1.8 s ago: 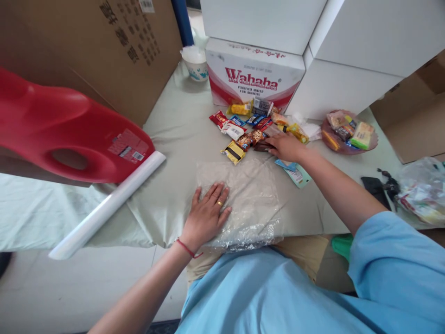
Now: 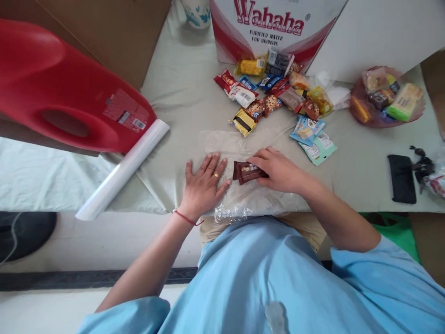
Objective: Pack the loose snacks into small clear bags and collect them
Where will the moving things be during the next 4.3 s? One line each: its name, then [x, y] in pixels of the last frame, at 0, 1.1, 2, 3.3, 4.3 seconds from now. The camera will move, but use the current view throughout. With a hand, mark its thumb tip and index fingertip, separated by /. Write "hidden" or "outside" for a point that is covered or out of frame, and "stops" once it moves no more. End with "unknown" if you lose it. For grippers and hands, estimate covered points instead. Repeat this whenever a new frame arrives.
clear plastic wrap sheet: [240, 178] [240, 178] [248, 172] [243, 165] [250, 171]
left hand: [230, 180]/[228, 159] [225, 180]/[224, 160] [212, 177]/[211, 183] [233, 169]/[235, 156] [222, 174]/[221, 171]
right hand: [260, 176]/[248, 162] [249, 179]/[242, 162] [278, 161]/[277, 165] [244, 144]/[240, 145] [243, 185]/[235, 180]

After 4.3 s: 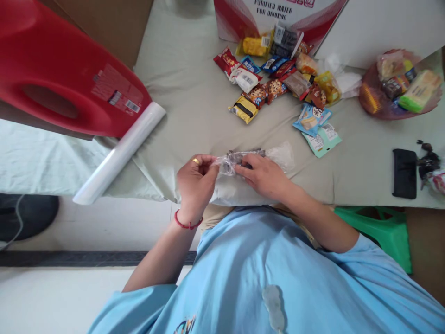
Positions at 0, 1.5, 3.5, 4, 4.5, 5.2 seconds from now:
clear plastic wrap sheet: [249, 160] [236, 148] hidden [419, 68] stops
dark brown snack packets: [246, 159] [236, 148] hidden [419, 68] stops
clear plastic wrap sheet: [349, 83] [349, 83] [349, 83] [345, 76] [318, 160] [301, 148]
left hand: [221, 162]/[220, 160] [197, 176]/[206, 171] [207, 185]/[209, 178] [208, 181]/[210, 178] [286, 165]/[283, 162] [287, 139]/[275, 148]
right hand: [242, 174]/[233, 169] [228, 164]/[227, 148] [439, 36]/[427, 50] [353, 78]/[347, 83] [332, 158]/[325, 164] [324, 143]/[321, 145]

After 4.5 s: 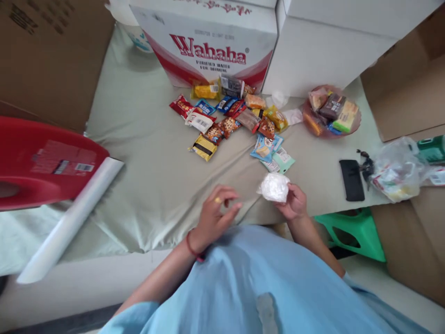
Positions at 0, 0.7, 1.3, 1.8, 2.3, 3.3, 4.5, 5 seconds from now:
clear plastic wrap sheet: [274, 187] [254, 183] [230, 181] [228, 184] [224, 182] [245, 182] [230, 192] [222, 190]
left hand: [239, 204]/[239, 200] [238, 180]/[233, 185] [216, 182]/[212, 189] [213, 183]/[213, 191] [204, 182]/[206, 198] [232, 179]/[228, 184] [199, 186]/[200, 190] [184, 188]/[186, 196]
right hand: [284, 186]/[281, 189] [272, 176]/[273, 175] [282, 181]/[283, 169] [281, 134]/[285, 122] [246, 177]/[248, 179] [271, 191]/[261, 192] [252, 183]/[255, 182] [251, 188]/[253, 170]

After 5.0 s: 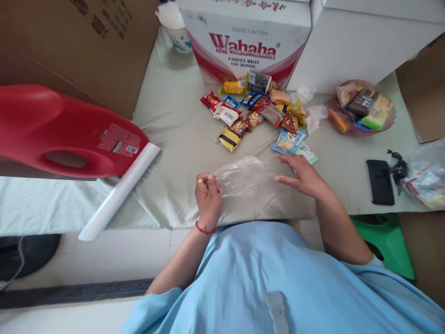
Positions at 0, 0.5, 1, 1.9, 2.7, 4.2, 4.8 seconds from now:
clear plastic wrap sheet: [245, 177] [242, 179] [266, 188] [257, 180] [252, 182] [234, 189] [244, 188]
left hand: [213, 172]/[212, 181] [204, 197]/[196, 192] [236, 168]/[233, 179] [223, 170]/[225, 176] [221, 177]/[227, 175] [214, 188]/[209, 190] [243, 173]/[242, 161]
right hand: [273, 178]/[274, 162] [269, 155]/[266, 156] [276, 160]/[273, 161] [282, 156]/[281, 159] [275, 164]/[273, 165] [239, 188]/[234, 173] [242, 190]/[236, 174]

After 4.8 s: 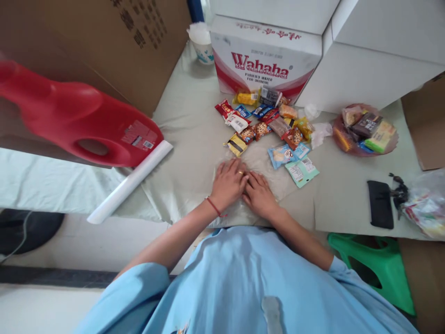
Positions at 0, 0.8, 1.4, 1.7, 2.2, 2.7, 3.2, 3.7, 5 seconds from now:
red-brown nut snack packet: [261, 130] [258, 129] [272, 125] [272, 125] [271, 125] [273, 127] [268, 126] [266, 127] [243, 187]
red-brown nut snack packet: [248, 135] [248, 135] [248, 135] [242, 137] [260, 134] [259, 138] [259, 138] [263, 135] [243, 190]
left hand: [245, 178]/[246, 167] [234, 183]/[234, 167] stops
right hand: [243, 194]/[239, 179] [266, 135]/[255, 125] [266, 129]/[271, 121] [241, 144]/[244, 129] [263, 135]/[264, 139] [267, 124]/[267, 126] [259, 129]/[270, 130] [261, 144]/[264, 128] [245, 198]/[237, 177]

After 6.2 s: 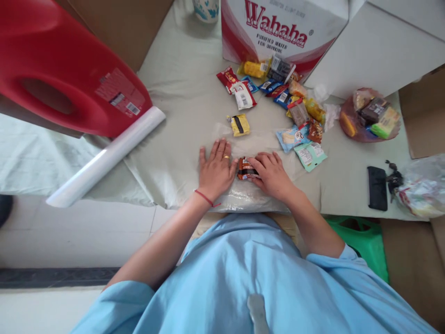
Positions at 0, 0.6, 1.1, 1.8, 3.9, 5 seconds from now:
clear plastic wrap sheet: [249, 176] [249, 176] [251, 169] [247, 166] [248, 166] [255, 172]
left hand: [236, 159]/[232, 143] [216, 186]/[224, 178] [210, 174]/[210, 177] [216, 153]/[212, 158] [227, 158]/[218, 146] [254, 183]/[261, 169]
right hand: [251, 177]/[246, 160] [272, 214]/[270, 209] [283, 193]/[281, 197] [272, 157]/[265, 153] [252, 178]/[239, 171] [272, 187]/[273, 185]

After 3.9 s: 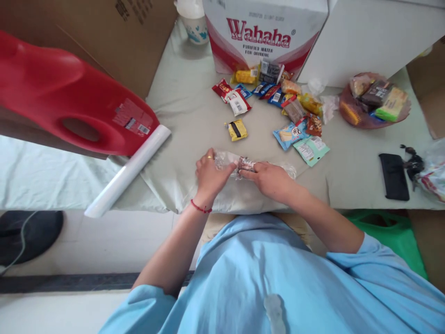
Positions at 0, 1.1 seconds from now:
clear plastic wrap sheet: [249, 167] [256, 173]
left hand: [228, 162]/[219, 152] [255, 183]/[260, 169]
right hand: [253, 178]/[240, 173] [274, 186]/[275, 184]

